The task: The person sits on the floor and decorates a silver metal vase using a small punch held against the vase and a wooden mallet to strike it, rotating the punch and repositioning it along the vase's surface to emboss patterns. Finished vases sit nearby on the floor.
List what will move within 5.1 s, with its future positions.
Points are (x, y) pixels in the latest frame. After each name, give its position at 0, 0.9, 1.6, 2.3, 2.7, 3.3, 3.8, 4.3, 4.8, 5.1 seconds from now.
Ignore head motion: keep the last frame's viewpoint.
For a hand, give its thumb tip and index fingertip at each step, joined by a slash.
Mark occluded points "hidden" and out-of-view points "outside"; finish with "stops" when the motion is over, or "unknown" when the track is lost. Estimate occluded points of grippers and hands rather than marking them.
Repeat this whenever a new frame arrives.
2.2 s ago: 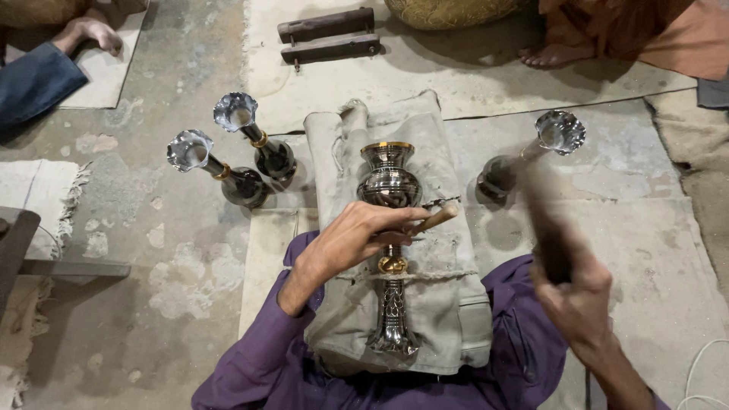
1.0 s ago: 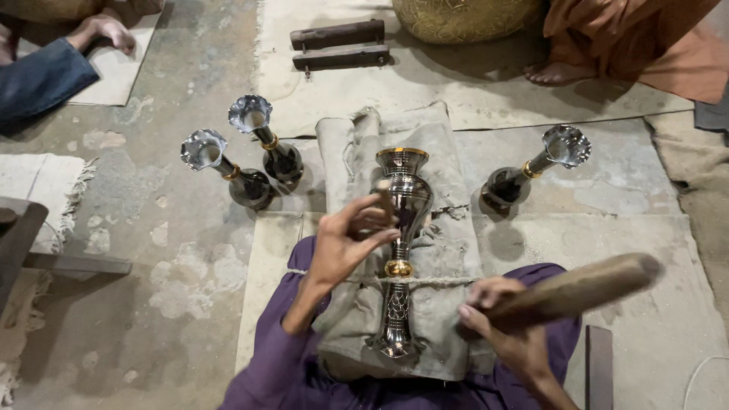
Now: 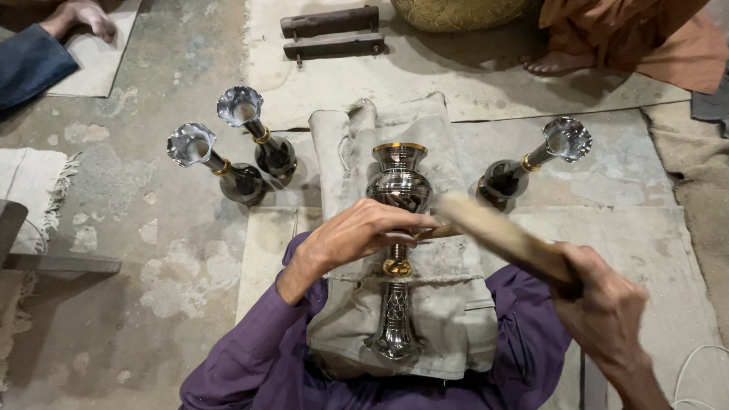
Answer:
small punch: (436, 232) (420, 211) (374, 211) (380, 207) (391, 211) (418, 210) (431, 218) stops
wooden mallet stick: (510, 243) (484, 195) (464, 179) (462, 158) (480, 175) (492, 174) (520, 185) (503, 232) (543, 230) (504, 250)
left hand: (407, 244)/(442, 220) (399, 237)/(414, 199) (395, 230)/(371, 199) (398, 230)/(377, 200) (399, 231)/(384, 194) (399, 237)/(411, 198) (404, 246)/(425, 208) stops
right hand: (556, 272)/(563, 244) (559, 234)/(547, 205) (515, 206)/(485, 165) (484, 180)/(460, 127) (514, 186)/(484, 157) (527, 222)/(529, 177) (527, 253)/(525, 225) (532, 282)/(534, 238) (530, 281)/(532, 259) (536, 298)/(532, 265)

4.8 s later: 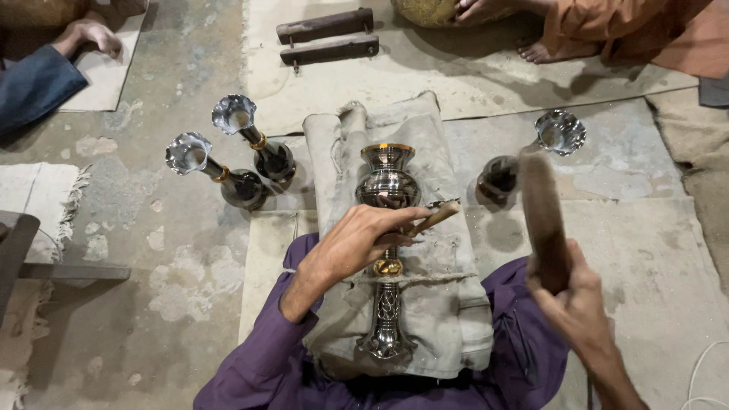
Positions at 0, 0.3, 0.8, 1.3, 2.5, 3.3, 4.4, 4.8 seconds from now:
silver vase with gold bands: (388, 247) (388, 247) (388, 247) (390, 243) (395, 269) stops
small punch: (434, 219) (429, 217) (336, 198) (368, 261) (396, 156) (420, 164) (417, 155) (422, 165)
wooden mallet stick: (544, 225) (508, 247) (439, 304) (347, 375) (548, 258) (515, 175) (532, 165) (538, 167)
left hand: (403, 244)/(427, 207) (400, 244)/(424, 207) (352, 227)/(334, 191) (357, 295)/(367, 255) (404, 182)/(398, 141) (402, 185)/(421, 149) (406, 183)/(410, 147) (411, 185)/(423, 148)
right hand: (534, 278)/(534, 255) (542, 295)/(537, 262) (458, 348)/(443, 304) (412, 353)/(401, 333) (453, 290)/(466, 285) (538, 215)/(549, 163) (556, 183)/(545, 136) (566, 195)/(554, 140)

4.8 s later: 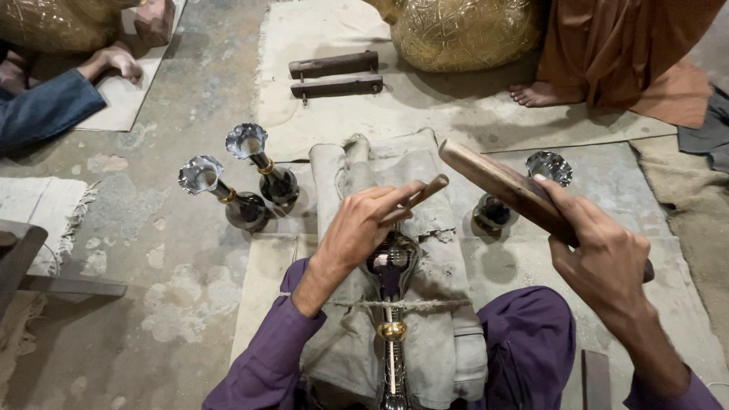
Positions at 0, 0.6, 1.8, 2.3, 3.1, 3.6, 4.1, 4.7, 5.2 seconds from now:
small punch: (420, 196) (421, 196) (424, 199) (412, 190) (412, 196) (412, 199) (401, 189) (400, 200) (398, 203)
wooden mallet stick: (530, 203) (534, 189) (541, 179) (535, 160) (535, 186) (545, 161) (523, 135) (511, 161) (504, 163)
left hand: (410, 215)/(422, 181) (408, 216)/(419, 183) (406, 220)/(421, 190) (404, 217)/(404, 180) (403, 219)/(405, 185) (402, 221)/(405, 187) (403, 217)/(398, 181) (397, 220)/(397, 186) (397, 222)/(395, 193)
right hand: (557, 231)/(544, 179) (549, 221)/(544, 179) (565, 216)/(568, 166) (555, 206)/(552, 155) (579, 207)/(550, 160) (572, 199)/(563, 148) (561, 187)/(546, 148) (564, 192)/(534, 137) (557, 183)/(523, 146)

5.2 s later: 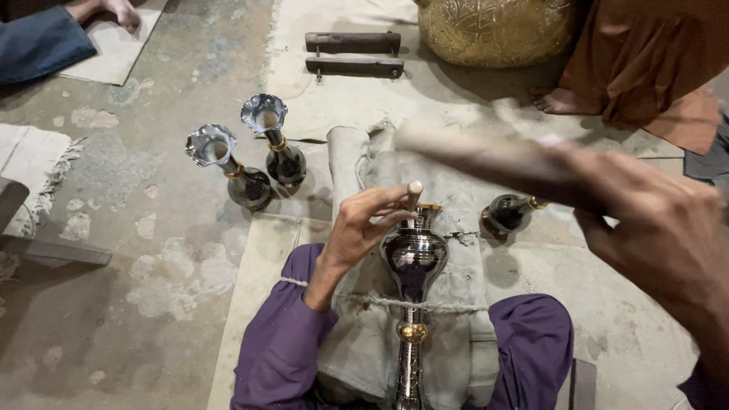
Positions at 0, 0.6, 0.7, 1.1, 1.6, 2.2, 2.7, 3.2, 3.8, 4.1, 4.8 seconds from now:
silver vase with gold bands: (413, 297) (413, 297) (413, 297) (413, 297) (402, 282) (394, 288) (397, 292) (405, 301) stops
small punch: (412, 198) (406, 182) (407, 180) (328, 299) (370, 386) (337, 260) (332, 208) (414, 184) (460, 205) (465, 210) (461, 199)
wooden mallet stick: (530, 171) (533, 165) (512, 131) (519, 174) (524, 210) (514, 236) (438, 172) (500, 202) (536, 233) (532, 236) (548, 241)
left hand: (409, 218)/(411, 188) (408, 211)/(403, 174) (407, 211)/(404, 173) (340, 312)/(348, 308) (378, 375)/(362, 379) (340, 269)/(347, 257) (348, 238)/(328, 193) (410, 214)/(417, 167) (436, 215)/(464, 194) (435, 217)/(469, 198) (425, 201)/(461, 184)
right hand: (581, 198)/(555, 157) (563, 177)/(529, 128) (558, 175)/(517, 136) (543, 230)/(544, 174) (536, 264)/(538, 214) (473, 280)/(484, 257) (420, 206)/(423, 168) (456, 239)/(465, 224) (503, 280)/(526, 257) (514, 281)/(543, 248) (534, 272)/(564, 233)

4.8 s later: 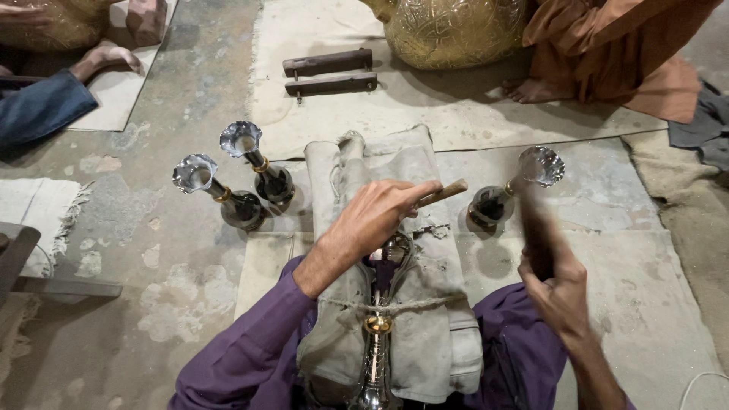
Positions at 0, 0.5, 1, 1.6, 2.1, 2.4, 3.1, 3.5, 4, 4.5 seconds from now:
small punch: (440, 195) (427, 189) (431, 191) (436, 195) (421, 188) (421, 184) (424, 191) (414, 184) (414, 185) (414, 193)
wooden mallet stick: (536, 225) (504, 205) (516, 210) (560, 201) (554, 203) (536, 200) (559, 176) (527, 172) (527, 168) (537, 171)
left hand: (405, 201)/(437, 180) (413, 212)/(424, 178) (413, 211)/(431, 175) (411, 210)/(433, 181) (409, 208)/(419, 172) (410, 209)/(418, 170) (409, 208)/(423, 178) (409, 209)/(409, 171) (407, 208)/(412, 171) (404, 212)/(410, 180)
right hand: (528, 258)/(550, 216) (536, 246)/(540, 195) (544, 251)/(544, 201) (549, 243)/(560, 201) (545, 222)/(550, 176) (559, 226)/(548, 176) (563, 216)/(567, 174) (560, 199)/(551, 151) (570, 204)/(552, 149) (575, 191)/(560, 143)

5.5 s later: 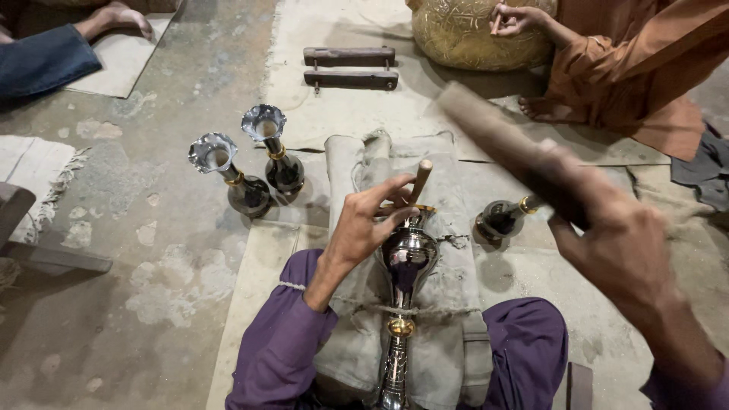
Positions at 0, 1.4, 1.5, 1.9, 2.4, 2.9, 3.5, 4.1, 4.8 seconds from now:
small punch: (418, 186) (420, 192) (441, 194) (456, 200) (458, 206) (448, 194) (441, 188) (450, 201) (438, 186)
wooden mallet stick: (526, 162) (507, 291) (507, 282) (554, 238) (559, 239) (519, 223) (559, 199) (534, 222) (546, 214)
left hand: (414, 212)/(413, 174) (415, 214)/(426, 176) (424, 215)/(444, 181) (427, 209)/(456, 188) (414, 207)/(458, 192) (419, 206)/(447, 181) (423, 211)/(438, 179) (424, 212)/(453, 187) (424, 209)/(433, 176)
right hand: (564, 211)/(552, 151) (442, 317)/(453, 306) (447, 308)/(453, 304) (518, 281)/(543, 248) (540, 279)/(565, 242) (543, 262)/(560, 220) (553, 259)/(567, 206) (567, 254)/(580, 216) (566, 236)/(573, 195)

